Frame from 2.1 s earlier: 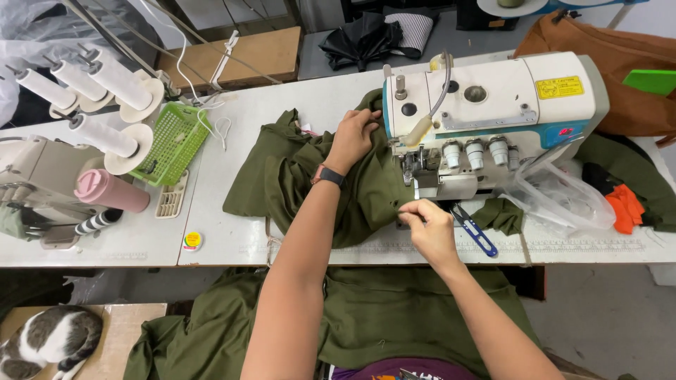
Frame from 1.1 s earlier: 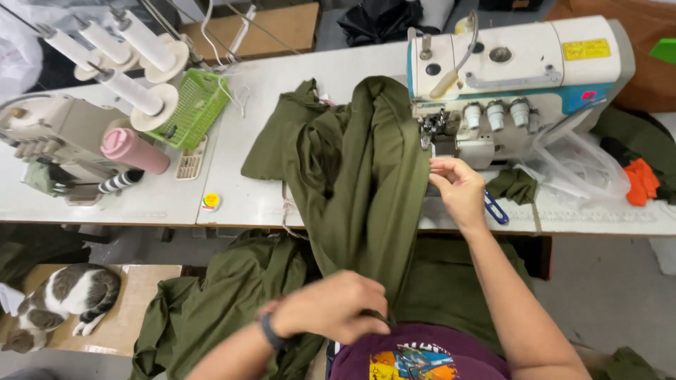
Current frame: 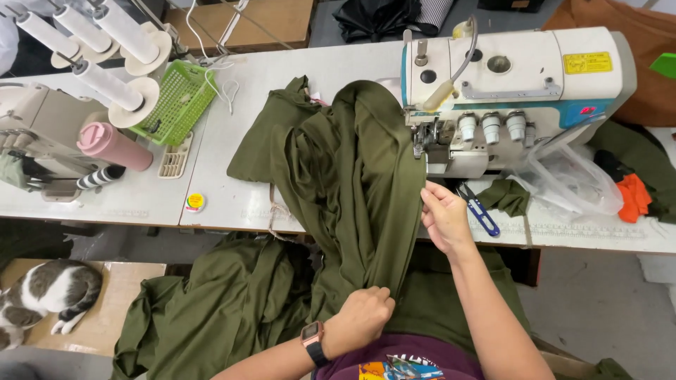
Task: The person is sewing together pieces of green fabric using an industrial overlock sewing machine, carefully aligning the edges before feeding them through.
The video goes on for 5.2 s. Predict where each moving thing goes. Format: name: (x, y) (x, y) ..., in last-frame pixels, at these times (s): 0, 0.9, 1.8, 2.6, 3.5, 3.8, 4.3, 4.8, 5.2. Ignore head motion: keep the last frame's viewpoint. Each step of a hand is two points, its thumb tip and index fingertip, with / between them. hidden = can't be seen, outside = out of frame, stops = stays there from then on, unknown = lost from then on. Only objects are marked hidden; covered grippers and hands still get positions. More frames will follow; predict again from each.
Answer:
olive green garment: (354, 190) (356, 198) (356, 188) (355, 183) (351, 158) (352, 155) (351, 153) stops
left hand: (374, 309)/(378, 317) (379, 312)/(382, 323) (379, 295)/(374, 308) (377, 295)/(385, 290) (395, 232)/(402, 225) (409, 203)/(410, 202) (417, 171)/(412, 174) (419, 169)/(413, 166) (409, 162)/(411, 162)
right hand: (422, 191)/(416, 181) (416, 218)/(422, 222) (411, 196)/(407, 186) (410, 198)/(406, 187) (416, 195)/(415, 183) (423, 193)/(415, 187) (411, 197)/(406, 180) (406, 196)/(406, 172) (416, 191)/(416, 171)

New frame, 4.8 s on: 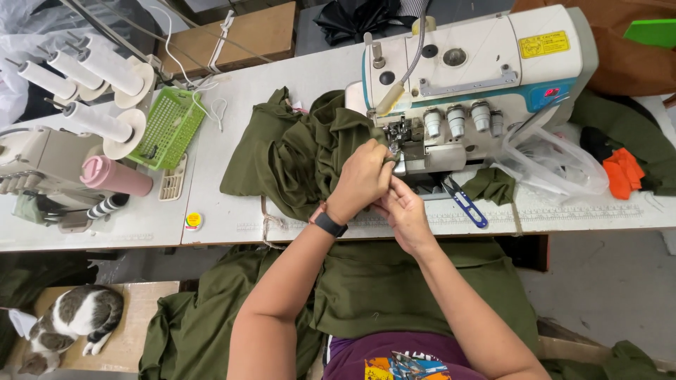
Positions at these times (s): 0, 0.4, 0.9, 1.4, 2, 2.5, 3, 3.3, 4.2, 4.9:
olive green garment: (322, 156) (322, 155) (322, 157) (322, 157) (316, 160) (306, 158) (302, 162) (300, 163) (313, 176) (315, 177)
blue thread snips: (466, 203) (466, 203) (466, 203) (466, 203) (459, 199) (459, 206) (413, 185) (385, 152) (467, 204) (467, 204)
left hand: (393, 165)/(387, 163) (383, 160)/(386, 159) (391, 179)/(390, 174) (391, 176)/(394, 166) (384, 176)/(390, 166) (373, 152)/(381, 141) (358, 167)/(359, 160) (357, 172)/(360, 168) (386, 248)/(381, 240) (393, 253)/(394, 224)
right hand: (384, 194)/(382, 170) (392, 188)/(392, 167) (397, 193)/(395, 175) (397, 206)/(390, 191) (463, 213)/(462, 206) (471, 223)/(470, 222) (406, 195)/(413, 174) (390, 169)/(393, 154) (394, 223)/(390, 218) (394, 231)/(390, 233)

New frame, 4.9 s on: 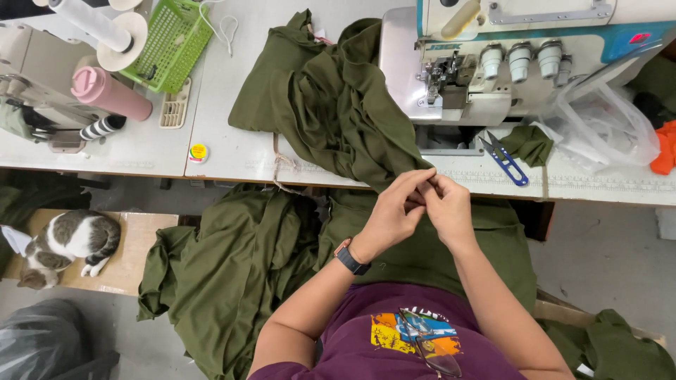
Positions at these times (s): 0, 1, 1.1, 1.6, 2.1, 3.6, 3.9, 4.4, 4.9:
olive green garment: (346, 111) (350, 111) (349, 108) (334, 106) (322, 174) (340, 257) (351, 207) (388, 139) (397, 157)
left hand: (422, 202)/(431, 170) (410, 186)/(414, 184) (413, 188)/(415, 184) (374, 172)/(376, 172) (304, 345)/(291, 289) outside (198, 231)/(208, 220) (196, 140)/(204, 131) (239, 125)/(247, 115)
right hand: (422, 180)/(418, 182) (435, 177)/(428, 175) (434, 176)/(427, 176) (417, 168)/(414, 147) (377, 142)/(365, 122) (403, 135)/(400, 125) (429, 135)/(429, 149) (582, 75)/(582, 117) (625, 118)/(613, 139)

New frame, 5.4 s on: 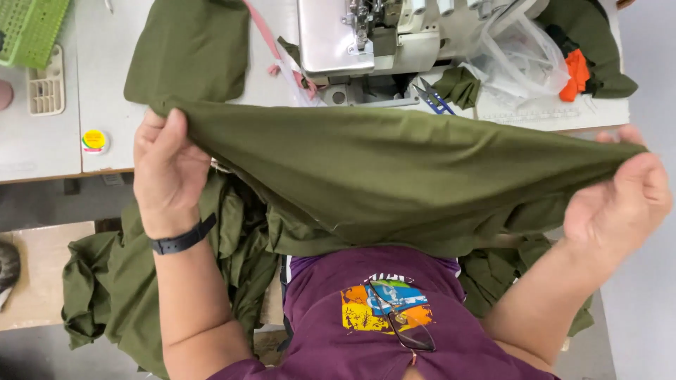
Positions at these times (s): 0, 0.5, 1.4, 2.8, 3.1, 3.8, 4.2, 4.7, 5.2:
olive green garment: (380, 174) (370, 212) (360, 209) stops
olive green long-sleeve shirt: (190, 51) (190, 51) outside outside (200, 48) (204, 61) (226, 109) (243, 118) (237, 115)
pink fabric strip: (268, 44) (268, 44) (268, 44) outside outside outside outside outside outside
beige string: (197, 137) (197, 137) hidden outside outside (155, 23) (143, 47) (143, 47) (177, 3)
left hand: (176, 117)/(182, 93) (268, 244)/(259, 242) (210, 83)/(172, 45) outside (240, 132)/(252, 99) (190, 37)/(184, 40) (301, 177)/(299, 146) (244, 112)/(220, 72) (245, 32)/(223, 4)
right hand: (646, 154)/(624, 137) (476, 241)/(486, 250) (394, 180)/(410, 166) (395, 177)/(411, 164) (395, 181)/(407, 165) (337, 138)/(332, 133) (339, 136)/(344, 107) (313, 157)/(317, 139) (304, 146)/(311, 136)

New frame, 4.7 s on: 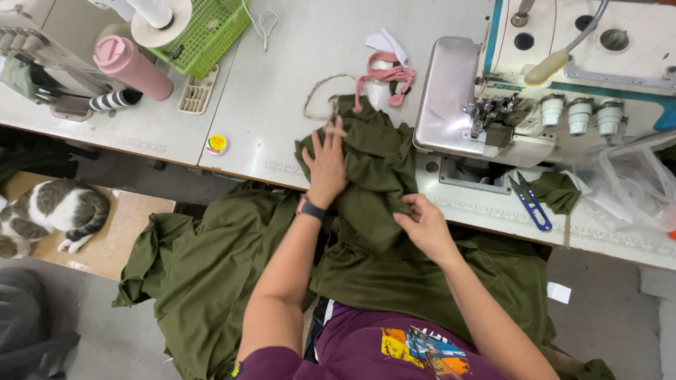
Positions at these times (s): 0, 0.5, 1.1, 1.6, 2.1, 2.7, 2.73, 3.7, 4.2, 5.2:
olive green long-sleeve shirt: (368, 174) (366, 172) (361, 165) (354, 156) (350, 157) (326, 133) (326, 134) (341, 142) stops
beige string: (320, 97) (341, 71) (322, 3) (315, 80) (315, 80) hidden hidden hidden hidden hidden
olive green fabric panel: hidden hidden hidden hidden hidden (383, 162) (383, 162) (354, 142) (371, 167) (412, 228)
left hand: (348, 158)/(342, 122) (371, 95)/(360, 71) (326, 19)/(312, 35) (381, 171)/(353, 161) (327, 104)/(315, 103) (312, 123)/(292, 100) (328, 130)/(315, 111) (345, 137)/(352, 118) (295, 138)/(280, 123) (414, 226)/(438, 198)
right hand: (397, 215)/(404, 200) (393, 204)/(400, 196) (394, 204)/(399, 199) (363, 221)/(368, 204) (384, 192)/(387, 172) (410, 222)/(413, 216) (413, 224)/(415, 216) (421, 196)/(426, 177) (420, 199)/(422, 185) (424, 247)/(445, 192)

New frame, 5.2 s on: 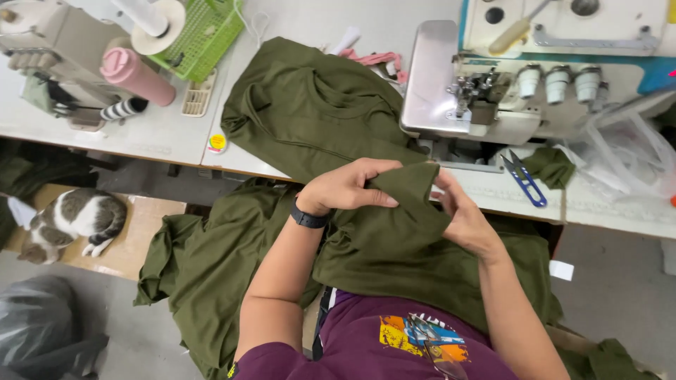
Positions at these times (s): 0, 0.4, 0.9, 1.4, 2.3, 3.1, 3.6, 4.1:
olive green fabric panel: (401, 206) (449, 233) (435, 230) (428, 232) (467, 249) (412, 244) (410, 234) (408, 230)
bunch of small green fabric strips: hidden hidden hidden hidden (427, 228) (441, 239) (444, 241) (563, 158)
left hand: (398, 200)/(420, 171) (438, 212)/(446, 206) (442, 213)/(453, 209) (435, 213)/(449, 211) (419, 210)/(440, 212) (405, 217)/(433, 222) (397, 208)/(429, 215) (381, 193)/(418, 200)
right hand: (415, 225)/(433, 169) (460, 207)/(452, 202) (456, 221)/(443, 211) (447, 223)/(439, 220) (537, 237)/(539, 231) (457, 251)/(461, 247) (448, 260)/(453, 252) (558, 185)/(573, 173)

